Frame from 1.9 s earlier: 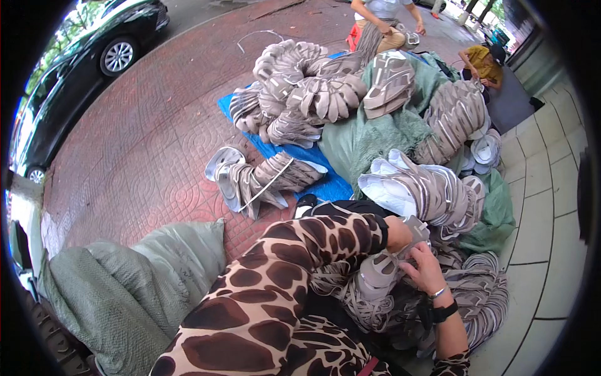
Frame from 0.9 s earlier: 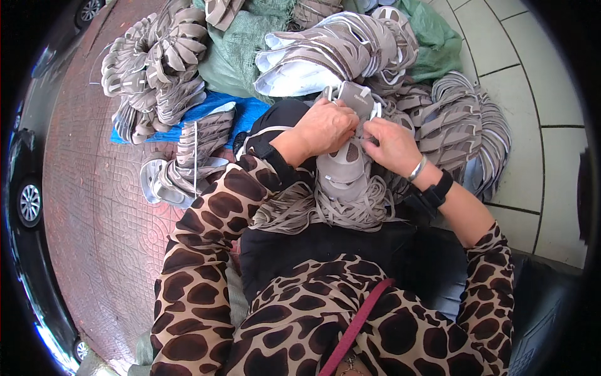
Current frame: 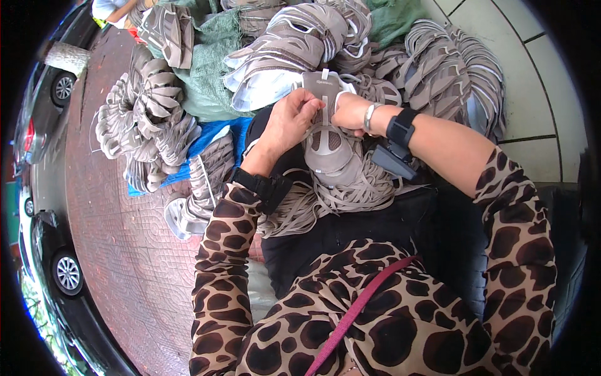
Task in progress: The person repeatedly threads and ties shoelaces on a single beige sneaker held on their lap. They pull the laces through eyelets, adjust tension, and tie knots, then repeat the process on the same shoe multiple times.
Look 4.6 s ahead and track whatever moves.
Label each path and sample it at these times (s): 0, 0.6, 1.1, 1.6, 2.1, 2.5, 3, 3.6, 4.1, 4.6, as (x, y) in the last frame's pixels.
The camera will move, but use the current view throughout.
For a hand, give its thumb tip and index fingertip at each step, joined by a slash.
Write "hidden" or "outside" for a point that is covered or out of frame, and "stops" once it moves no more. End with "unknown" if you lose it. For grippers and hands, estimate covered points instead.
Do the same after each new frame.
beige sneaker upper: (326, 132) (331, 129) (336, 129) (331, 123) (326, 117) (329, 108) (327, 112) (330, 118) (333, 108) (333, 120)
beige shoelace: (326, 126) (331, 125) (336, 126) (337, 111) (297, 81) (313, 51) (308, 51) (333, 53) (336, 48) (330, 73)
left hand: (317, 102)/(319, 106) (324, 110)/(322, 108) (326, 111)/(325, 110) (308, 94)/(314, 97) (282, 34)/(285, 33) (257, 22)/(268, 18) outside (312, 106)/(314, 98) (357, 128)/(352, 116) (342, 175)/(354, 152)
right hand: (333, 118)/(337, 121) (343, 125)/(351, 119) (346, 125)/(349, 124) outside (290, 40)/(277, 48) outside/(290, 4) unknown

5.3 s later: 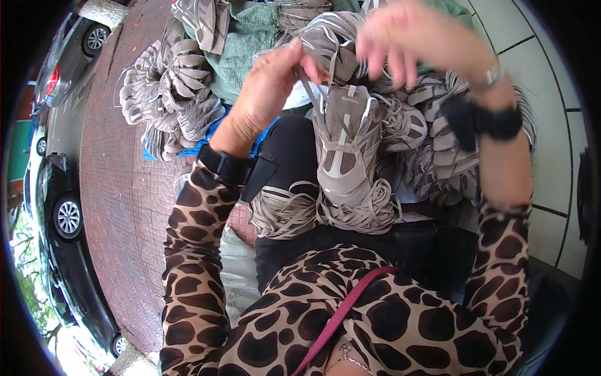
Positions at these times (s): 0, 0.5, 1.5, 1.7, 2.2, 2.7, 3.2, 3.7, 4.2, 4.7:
beige sneaker upper: (346, 143) (358, 148) (352, 145) stops
beige shoelace: (324, 118) (360, 138) (349, 141) (345, 141) (346, 142) (344, 143) (345, 145) (348, 143) (352, 146) (354, 142)
left hand: (313, 36)/(331, 76) (139, 71)/(157, 66) (308, 127)/(307, 126) (306, 130)/(300, 129) (303, 138)/(300, 134) (315, 137)/(316, 135) (325, 138)/(321, 139) (328, 137)/(331, 125) (327, 137)/(328, 136) (331, 129)/(326, 127)
right hand: (382, 42)/(372, 57) (546, 80)/(541, 74) (398, 146)/(396, 144) (381, 145)/(381, 144) (377, 144)/(377, 147) (369, 144)/(374, 146) (370, 143)/(373, 146) (373, 143)/(373, 129) (367, 139)/(373, 138) (362, 95)/(360, 98)

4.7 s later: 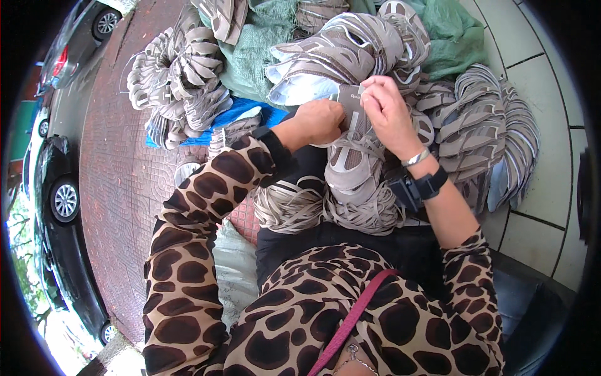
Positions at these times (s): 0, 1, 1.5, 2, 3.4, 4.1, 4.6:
beige sneaker upper: (355, 146) (359, 145) (363, 134) (355, 139) stops
beige shoelace: (357, 141) (352, 124) (368, 86) (370, 80) (391, 72) (386, 60) (388, 60)
left hand: (334, 128)/(329, 126) (352, 96)/(348, 95) (381, 15)/(386, 34) unknown
right hand: (367, 94)/(365, 97) (355, 92)/(343, 94) outside outside outside outside outside

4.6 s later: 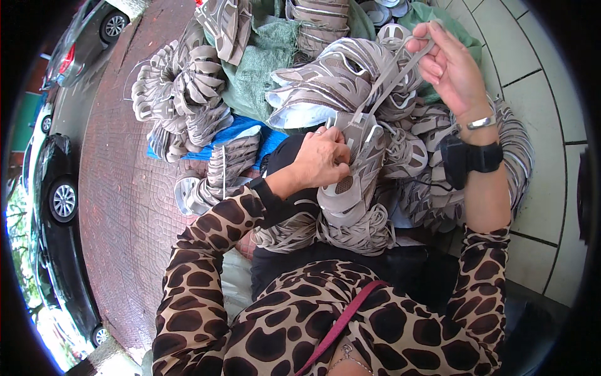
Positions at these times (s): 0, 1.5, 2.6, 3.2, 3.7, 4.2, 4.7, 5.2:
beige shoelace: (383, 92) (371, 101) (336, 150) (346, 155) (343, 158) (343, 160) (343, 162) (347, 164)
left hand: (341, 170)/(340, 165) (353, 186)/(361, 175) (341, 75)/(334, 97) (132, 132)/(148, 126) (206, 134)/(209, 123) (302, 141)/(301, 145) (310, 163)/(307, 160) (323, 155)/(320, 152)
right hand: (436, 26)/(417, 31) (432, 1)/(430, 14) (342, 128)/(341, 134) (557, 145)/(552, 136) (564, 178)/(561, 167) (537, 226)/(535, 213) (376, 169)/(374, 170) (373, 165)/(375, 168)

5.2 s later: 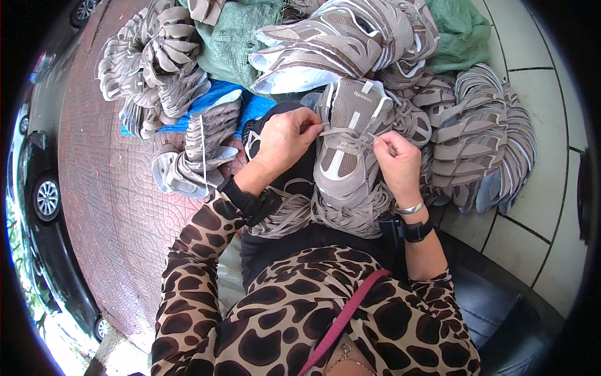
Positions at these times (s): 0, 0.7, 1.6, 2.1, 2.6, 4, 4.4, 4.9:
beige shoelace: (347, 138) (350, 140) (358, 138) (372, 87) (367, 75) (395, 67) (390, 63) (391, 60)
left hand: (318, 126)/(314, 123) (326, 128)/(325, 121) (339, 109)/(333, 109) (394, 22)/(394, 22) unknown
right hand: (377, 141)/(379, 144) (375, 140)/(380, 130) (394, 76)/(393, 78) outside (383, 3)/(366, 10) outside/(439, 7) outside/(438, 3) (458, 1)/(443, 7)

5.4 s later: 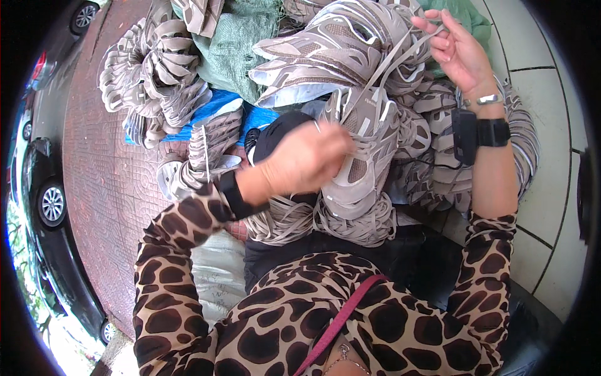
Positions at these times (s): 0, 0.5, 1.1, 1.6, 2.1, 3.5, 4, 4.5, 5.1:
beige sneaker upper: (360, 150) (362, 155) (369, 153) (363, 148) (371, 155) (367, 150) stops
beige shoelace: (383, 77) (393, 80) (396, 85) (388, 93) (392, 109) (363, 136) stops
left hand: (337, 161)/(352, 147) (370, 146)/(366, 133) (366, 146)/(371, 134) (362, 206)/(385, 177) (408, 78)/(405, 111) (256, 93)/(264, 91) (334, 123)/(332, 115) (335, 128)/(331, 122) (341, 126)/(339, 122)
right hand: (444, 12)/(426, 13) (445, 11)/(436, 16) (458, 16)/(445, 26) outside/(434, 9) outside/(425, 7) (433, 148)/(424, 147) (401, 140)/(400, 140) (396, 142)/(396, 147) (390, 140)/(393, 142)

